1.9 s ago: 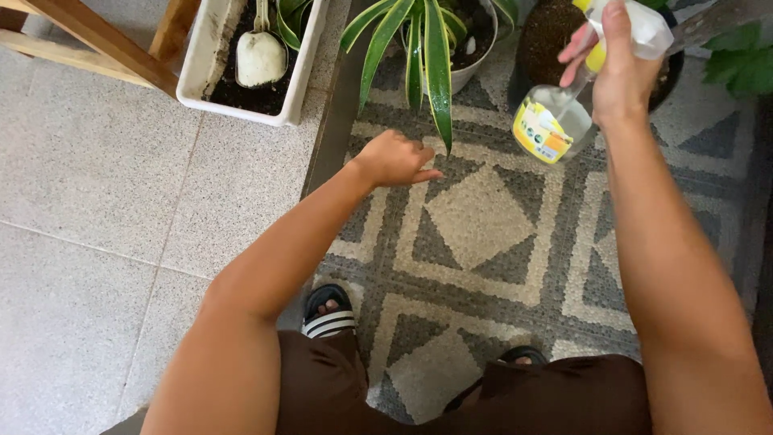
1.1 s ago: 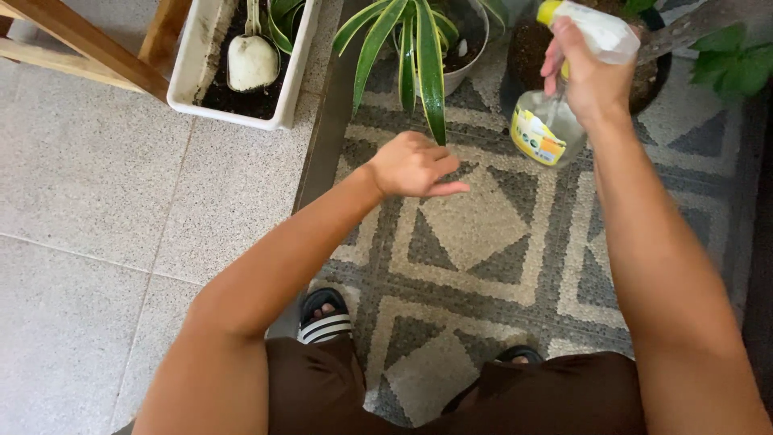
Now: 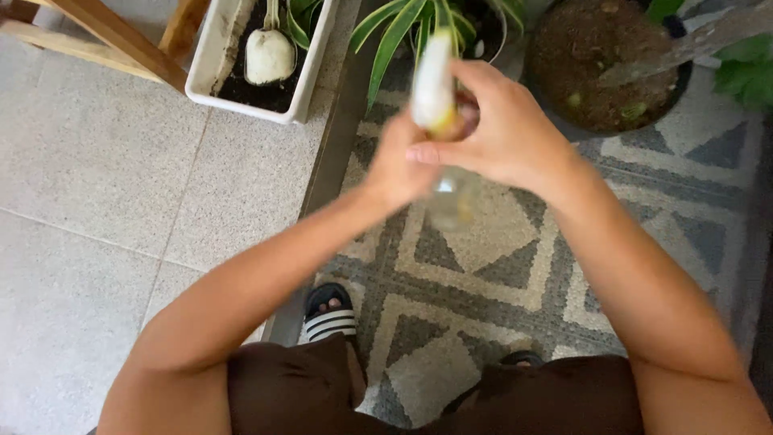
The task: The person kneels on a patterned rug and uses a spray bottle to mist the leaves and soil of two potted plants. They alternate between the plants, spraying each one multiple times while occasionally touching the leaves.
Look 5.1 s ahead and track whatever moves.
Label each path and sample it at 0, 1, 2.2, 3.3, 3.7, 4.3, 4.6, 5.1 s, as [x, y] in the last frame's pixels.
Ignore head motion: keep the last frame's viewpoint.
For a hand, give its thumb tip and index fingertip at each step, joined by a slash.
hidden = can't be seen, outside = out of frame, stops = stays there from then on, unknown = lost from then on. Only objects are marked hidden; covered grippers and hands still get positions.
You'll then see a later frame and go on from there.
clear spray bottle with white and yellow trigger head: [443, 135] [245, 106] [244, 129] [271, 81] [269, 87] [312, 96] [400, 123] [567, 116]
left hand: [460, 136]/[461, 109] [248, 44]/[252, 53] [255, 68]/[204, 34] [265, 3]/outside [275, 11]/outside outside/[319, 0] [449, 78]/[425, 39] [408, 24]/[398, 14]
right hand: [419, 156]/[431, 65] [494, 161]/[507, 145] [512, 99]/[519, 94] [519, 149]/[529, 144] [514, 153]/[524, 150] [470, 72]/[471, 89] [374, 164]/[387, 79] [557, 35]/[542, 57]

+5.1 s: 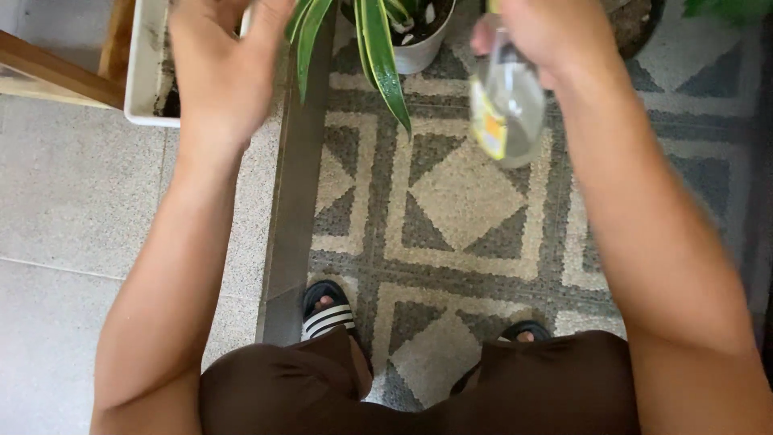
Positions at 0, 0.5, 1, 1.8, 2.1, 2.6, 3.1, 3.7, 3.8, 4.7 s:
clear spray bottle with white and yellow trigger head: [512, 66] [555, 28] [556, 9] [527, 21] [528, 15] [531, 18] [507, 37] [498, 52] stops
right hand: outside/[474, 2] outside outside outside outside outside outside outside outside outside

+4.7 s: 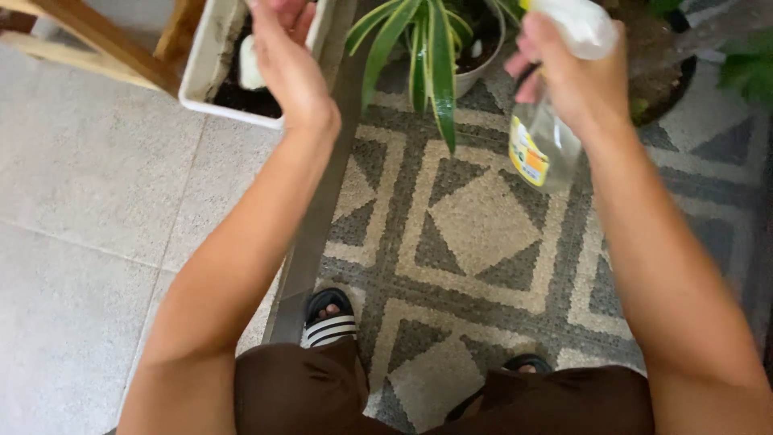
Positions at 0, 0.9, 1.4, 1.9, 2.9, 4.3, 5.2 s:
clear spray bottle with white and yellow trigger head: [553, 97] [546, 111] [531, 133] [549, 108] [534, 128] [545, 126] [545, 123]
left hand: [250, 3]/outside [261, 8]/outside [257, 15]/[304, 4] [254, 16]/[301, 6] [264, 16]/[308, 9] [257, 21]/[312, 31] [245, 15]/[292, 33]
right hand: [530, 20]/[524, 28] [521, 47]/[521, 34] [502, 88]/[501, 82] [531, 59]/[523, 68] [506, 88]/[505, 90] [523, 75]/[520, 92] [519, 61]/[525, 56]

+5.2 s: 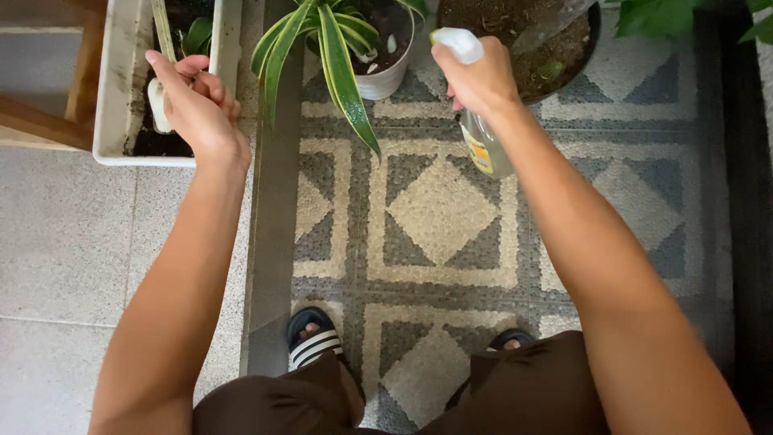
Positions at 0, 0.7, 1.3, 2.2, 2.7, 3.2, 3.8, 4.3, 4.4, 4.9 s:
clear spray bottle with white and yellow trigger head: [478, 106] [483, 101] [476, 106] [466, 93] [390, 105] [220, 146] [193, 169] [179, 206] stops
left hand: [144, 61]/[202, 69] [155, 67]/[213, 72] [160, 68]/[218, 72] [253, 57]/[276, 53] [407, 138]/[358, 59] [216, 92]/[214, 94] [184, 102]/[194, 125] [177, 139]/[177, 147] [179, 144]/[181, 159] [177, 146]/[180, 162]
right hand: [438, 52]/[445, 46] [445, 46]/[445, 47] [439, 55]/[440, 59] [426, 48]/[429, 37] [366, 149]/[353, 50] outside/[407, 2] [398, 12]/[393, 13] [372, 25]/[367, 25] [361, 29]/[358, 30] [357, 35]/[355, 36]

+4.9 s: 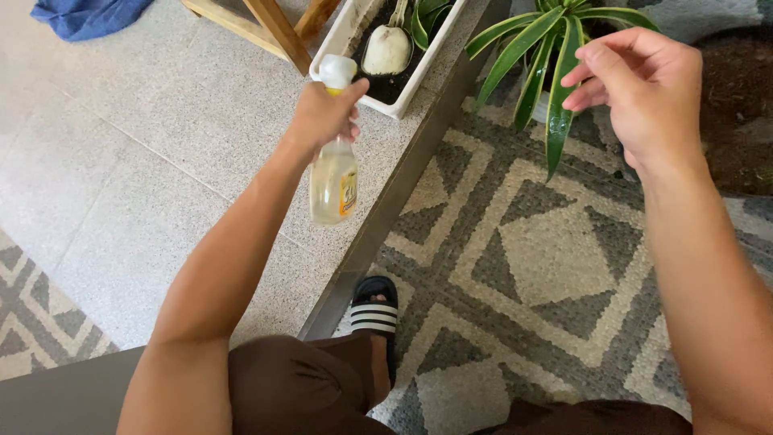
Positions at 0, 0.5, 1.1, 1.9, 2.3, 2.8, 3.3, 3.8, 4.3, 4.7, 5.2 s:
clear spray bottle with white and yellow trigger head: [335, 143] [337, 135] [336, 112] [396, 26] [397, 61] [492, 145] [515, 166] [592, 164] [662, 166] [654, 151] [648, 152]
left hand: [364, 88]/[355, 103] [362, 75]/[357, 93] [354, 42]/[350, 63] outside outside/[413, 19] [564, 76]/[536, 101] [608, 110]/[566, 123] [672, 158]/[614, 102] [596, 175]/[589, 167] [593, 205]/[588, 205] [583, 203]/[582, 208]
right hand: [587, 51]/[583, 51] [592, 56]/[587, 56] [601, 57]/[594, 59] [658, 64]/[652, 62] [634, 60]/[626, 57] [555, 181]/[554, 161] [536, 206]/[535, 149] [580, 122]/[587, 107] [649, 121]/[653, 115] [623, 105]/[645, 84] [620, 100]/[646, 76]

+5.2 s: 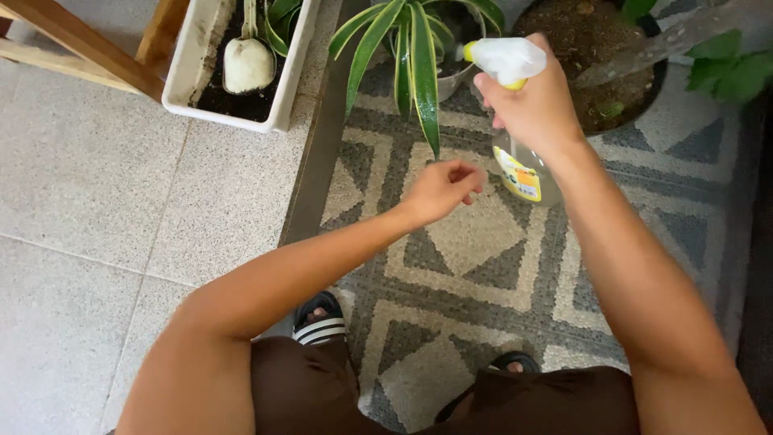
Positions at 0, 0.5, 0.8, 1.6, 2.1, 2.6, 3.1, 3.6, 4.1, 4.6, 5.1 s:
clear spray bottle with white and yellow trigger head: [517, 126] [530, 122] [586, 126] [712, 217] [720, 212] [609, 155] [673, 16] [624, 25] outside outside outside
left hand: [480, 180]/[481, 183] [490, 182]/[490, 188] [516, 187]/[512, 193] [679, 271]/[655, 177] [692, 254]/[696, 159] [648, 169]/[645, 131] outside outside outside outside outside
right hand: [482, 82]/[498, 56] [493, 81]/[519, 39] [556, 88]/[595, 38] [713, 154]/[720, 157] [772, 151]/[740, 167] [585, 159]/[649, 119] [602, 113]/[614, 99] [569, 127]/[575, 116] [559, 140]/[563, 128] [545, 143]/[548, 134] [551, 144]/[553, 132]

